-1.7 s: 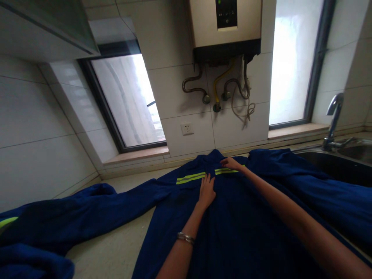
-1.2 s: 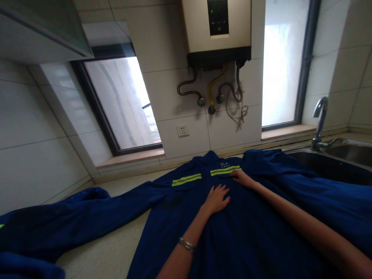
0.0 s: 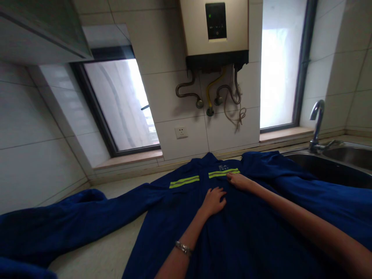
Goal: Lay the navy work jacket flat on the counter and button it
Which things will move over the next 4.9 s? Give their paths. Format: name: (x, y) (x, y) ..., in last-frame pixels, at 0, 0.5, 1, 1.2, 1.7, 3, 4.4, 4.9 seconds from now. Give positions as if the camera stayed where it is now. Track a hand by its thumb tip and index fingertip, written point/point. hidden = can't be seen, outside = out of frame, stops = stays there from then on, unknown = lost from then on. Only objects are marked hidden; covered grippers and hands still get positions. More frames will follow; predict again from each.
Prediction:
navy work jacket with reflective stripes: (213, 214) (212, 214) (214, 213) (212, 211) (215, 208) (214, 209) (210, 203) (209, 202)
left hand: (225, 199)/(228, 194) (226, 199)/(228, 193) (223, 188)/(225, 190) (228, 181)/(228, 183) (228, 179)/(227, 176) (226, 178)/(226, 175) (192, 162)/(189, 166) (193, 160)/(192, 159)
right hand: (230, 182)/(231, 184) (232, 183)/(230, 185) (230, 179)/(229, 182) (229, 174)/(228, 177) (230, 174)/(227, 173) (232, 178)/(230, 174) (211, 157)/(213, 157) (213, 152)/(214, 153)

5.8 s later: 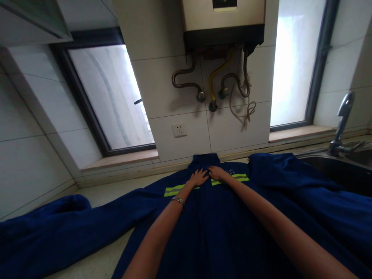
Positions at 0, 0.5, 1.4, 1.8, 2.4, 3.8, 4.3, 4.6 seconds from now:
navy work jacket with reflective stripes: (212, 219) (219, 249) outside hidden hidden outside (223, 269) (217, 249)
left hand: (209, 176)/(207, 171) (214, 205)/(208, 198) unknown
right hand: (210, 172)/(208, 168) (233, 218)/(217, 206) unknown

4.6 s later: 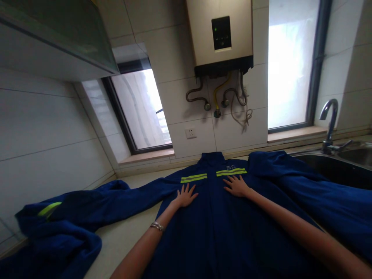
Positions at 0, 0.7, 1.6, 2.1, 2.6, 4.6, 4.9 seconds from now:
navy work jacket with reflective stripes: (218, 212) (217, 209) (216, 206) (214, 205) (213, 204) (216, 199) (215, 198)
left hand: (198, 194)/(195, 185) (195, 193)/(194, 186) (142, 184)/(141, 181) (157, 183)/(158, 179) (173, 178)/(175, 175) (195, 165)/(194, 165) (217, 163)/(218, 160)
right hand: (224, 188)/(223, 180) (224, 176)/(225, 174) (233, 167)/(230, 166) unknown

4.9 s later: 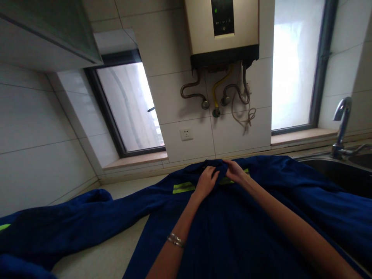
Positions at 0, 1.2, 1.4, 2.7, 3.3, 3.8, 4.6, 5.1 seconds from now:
left hand: (218, 172)/(219, 168) (227, 182)/(227, 185) (228, 188)/(229, 184) (190, 173)/(189, 176) (187, 163)/(185, 167) (189, 177)/(192, 175) (190, 185)/(190, 181) (193, 155)/(193, 157)
right hand: (222, 161)/(218, 162) (219, 168)/(220, 169) (223, 159)/(222, 159) (214, 169)/(210, 168) (203, 183)/(199, 179) (201, 172)/(199, 165) (219, 171)/(220, 168) (215, 155)/(217, 153)

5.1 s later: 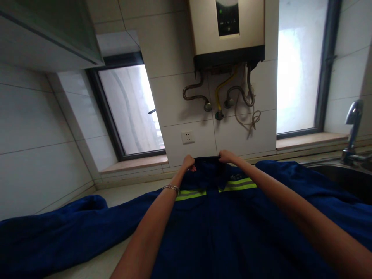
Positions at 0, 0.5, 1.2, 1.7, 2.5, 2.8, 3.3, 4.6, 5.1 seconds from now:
navy work jacket with reflective stripes: (217, 225) (217, 227) (219, 227) (217, 230) (218, 232) (219, 232) (219, 232) (225, 250) (226, 257)
left hand: (195, 160)/(195, 162) (200, 166)/(200, 164) (222, 178)/(220, 172) (220, 186)/(217, 179) (208, 185)/(206, 181) (207, 183)/(209, 185) (205, 181)/(205, 181) unknown
right hand: (219, 159)/(220, 158) (217, 162)/(219, 160) (226, 178)/(228, 172) (221, 173)/(221, 170) unknown

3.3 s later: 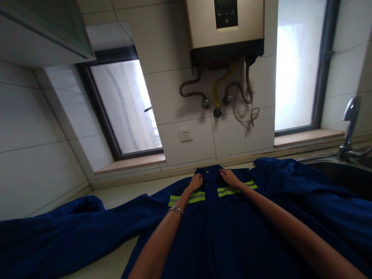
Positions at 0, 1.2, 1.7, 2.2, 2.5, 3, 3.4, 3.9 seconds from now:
navy work jacket with reflective stripes: (217, 230) (224, 249) (225, 255) (227, 264) outside outside outside outside
right hand: (221, 174)/(217, 172) (337, 195)/(322, 179) outside outside (290, 266)/outside (257, 274)/(250, 249) outside/(244, 274) (258, 276)/(246, 267)

